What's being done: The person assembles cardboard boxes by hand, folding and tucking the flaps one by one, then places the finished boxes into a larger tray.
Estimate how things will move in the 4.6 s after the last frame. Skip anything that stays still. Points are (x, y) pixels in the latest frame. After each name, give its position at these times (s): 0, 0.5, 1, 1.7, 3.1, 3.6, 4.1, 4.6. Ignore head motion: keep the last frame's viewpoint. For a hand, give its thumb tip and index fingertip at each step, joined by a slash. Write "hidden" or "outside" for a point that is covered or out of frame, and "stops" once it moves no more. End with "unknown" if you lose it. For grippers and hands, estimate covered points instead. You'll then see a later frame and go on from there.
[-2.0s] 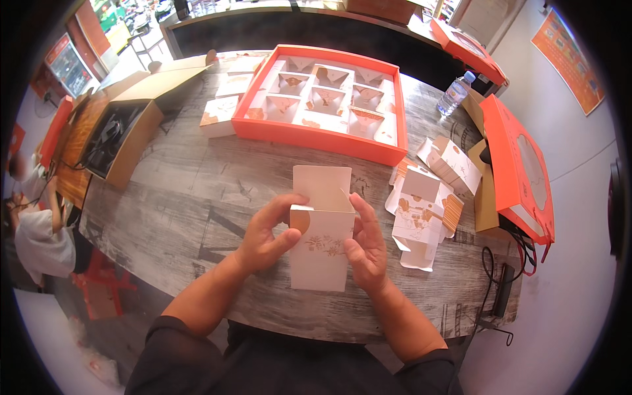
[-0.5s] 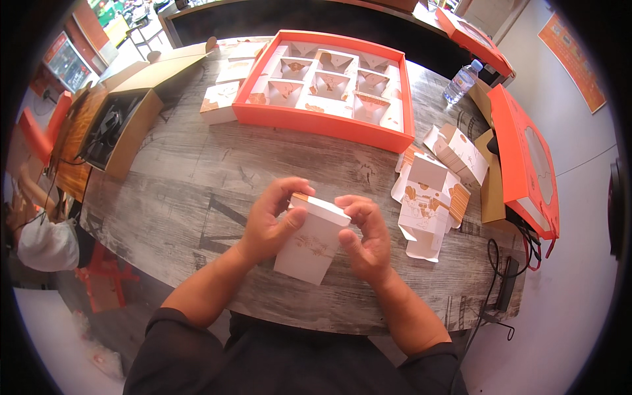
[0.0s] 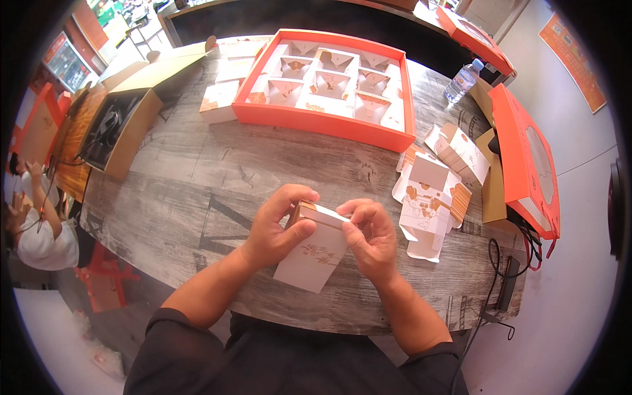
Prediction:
small white box with floral print: (315, 242) (313, 239) (312, 232) (315, 239) (340, 225) (333, 199) (337, 205) (331, 193)
left hand: (313, 228)/(312, 194) (310, 219)/(312, 197) (295, 199)/(304, 190) (297, 207)/(312, 199) (315, 237)/(323, 194) (312, 224)/(307, 178) (316, 231)/(312, 187) (315, 225)/(314, 188)
right hand: (344, 226)/(351, 223) (339, 227)/(347, 220) (329, 238)/(339, 196) (332, 242)/(337, 200) (370, 206)/(355, 184) (355, 236)/(360, 179) (348, 230)/(363, 184) (346, 223)/(358, 191)

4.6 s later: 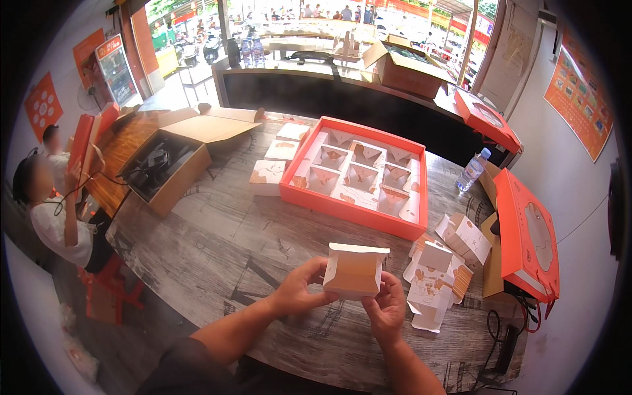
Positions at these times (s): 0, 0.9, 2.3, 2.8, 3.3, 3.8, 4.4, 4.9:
small white box with floral print: (354, 273) (350, 279) (336, 297) (336, 294) (345, 292) (347, 287) stops
left hand: (337, 297)/(339, 267) (330, 287)/(332, 249) (327, 279)/(327, 266) (328, 275)/(336, 264) (332, 288)/(338, 275) (332, 289)/(332, 282) stops
right hand: (363, 297)/(375, 273) (361, 300)/(379, 265) (356, 302)/(361, 285) (349, 303)/(361, 285) (362, 299)/(366, 291) (361, 298)/(365, 292) (357, 300)/(362, 294) (350, 304)/(357, 296)

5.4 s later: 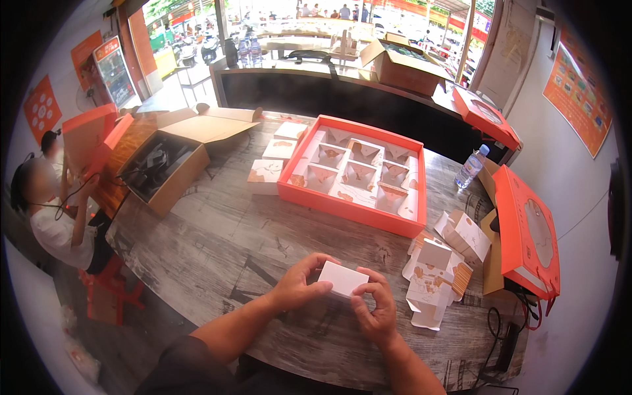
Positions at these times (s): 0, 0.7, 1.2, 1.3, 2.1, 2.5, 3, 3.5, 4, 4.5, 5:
small white box with floral print: (343, 280) (337, 289) (332, 291) (327, 287) (321, 241) (349, 263) (352, 263) (342, 243) (347, 230) stops
left hand: (330, 286)/(336, 264) (324, 299)/(330, 275) (311, 302)/(319, 278) (305, 297)/(313, 271) (295, 252)/(303, 234) (314, 256)/(345, 265) (322, 278)/(326, 240) (324, 247)/(306, 254) (336, 247)/(320, 233) (390, 262)/(389, 234) (427, 254)/(427, 229)
right hand: (352, 299)/(357, 292) (348, 305)/(353, 279) (347, 313)/(348, 290) (348, 311)/(352, 288) (347, 299)/(362, 277) (344, 298)/(377, 257) (361, 284)/(366, 264) (351, 289)/(356, 273) (341, 292)/(344, 278) (330, 304)/(334, 296) (330, 307)/(332, 294)

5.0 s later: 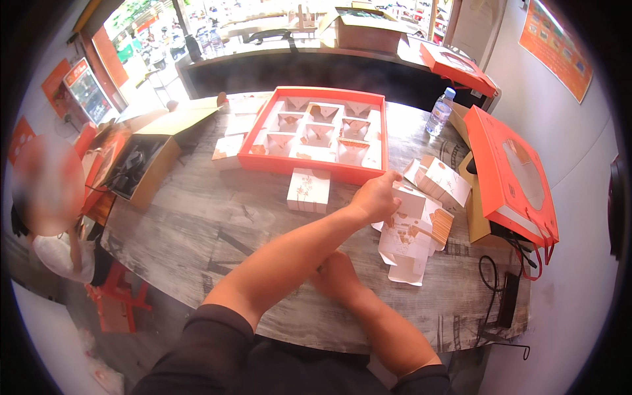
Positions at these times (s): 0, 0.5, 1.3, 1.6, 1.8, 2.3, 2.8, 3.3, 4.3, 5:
small white box with gold patches: (406, 232) (338, 202) (326, 239) (326, 236) (329, 229) (331, 225) (329, 220) (309, 218) (330, 244) (315, 250)
left hand: (400, 204)/(397, 179) (309, 189)/(307, 179) (272, 259)/(264, 255) (278, 260)/(273, 257) (279, 260)/(275, 254) (300, 236)/(291, 212) (302, 240)/(297, 209) (285, 231)/(296, 208) (305, 232)/(319, 230) (307, 244)/(308, 209)
right hand: (304, 268)/(305, 255) (307, 265)/(306, 254) (371, 239)/(337, 227) (378, 247)/(334, 227) (369, 250)/(337, 227) (338, 268)/(332, 248) (328, 263)/(333, 232) (326, 255)/(338, 216) (354, 246)/(350, 222) (337, 252)/(348, 215)

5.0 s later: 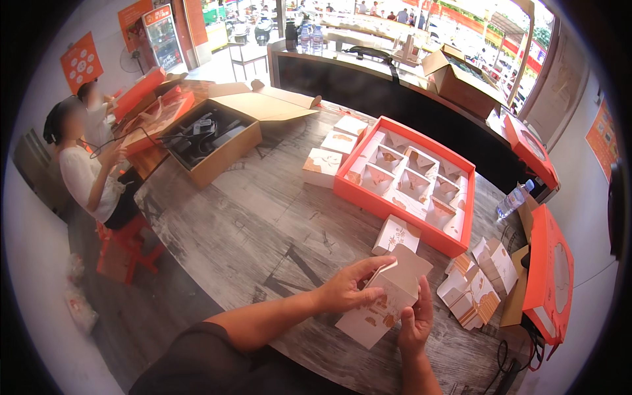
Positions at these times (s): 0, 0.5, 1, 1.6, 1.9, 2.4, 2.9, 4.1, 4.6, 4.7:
small white box with gold patches: (383, 299) (379, 308) (376, 311) (374, 308) (368, 309) (368, 314) stops
left hand: (380, 293)/(390, 259) (383, 293)/(375, 288) (383, 288)/(376, 288) (380, 278)/(385, 269) (377, 286)/(384, 274) (379, 296)/(386, 278) (378, 299)/(384, 281) (372, 292)/(381, 282) (375, 293)/(387, 289) (375, 293)/(387, 289)
right hand: (407, 310)/(423, 276) (407, 309)/(405, 291) (403, 308)/(401, 299) (398, 310)/(408, 290) (398, 310)/(403, 297) (399, 308)/(403, 305) (399, 311)/(403, 308) (390, 316)/(398, 304) (394, 313)/(397, 300) (394, 312)/(398, 300)

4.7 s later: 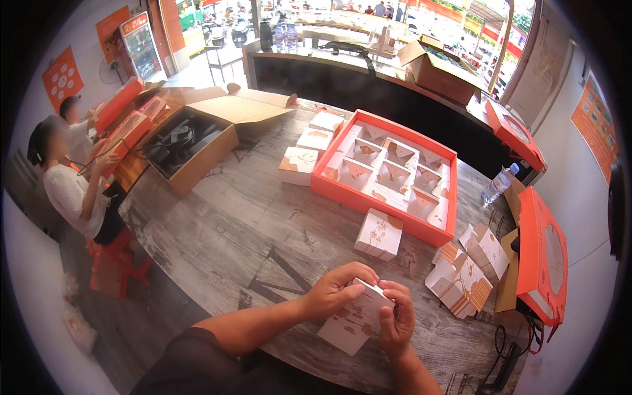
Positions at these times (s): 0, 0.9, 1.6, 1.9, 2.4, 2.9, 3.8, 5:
small white box with gold patches: (357, 313) (359, 318) (361, 322) (360, 324) (373, 322) (380, 321) (392, 276) (369, 297)
left hand: (360, 289)/(372, 284) (360, 293)/(375, 287) (366, 303)/(374, 296) (366, 302)/(374, 296) (354, 293)/(378, 282) (366, 312)/(383, 290) (361, 301)/(371, 260) (361, 288)/(360, 284)
right hand: (381, 307)/(384, 294) (388, 305)/(384, 293) (390, 301)/(382, 296) (390, 301)/(381, 297) (403, 292)/(389, 293) (407, 287)/(392, 289) (395, 305)/(410, 273) (378, 307)/(385, 294)

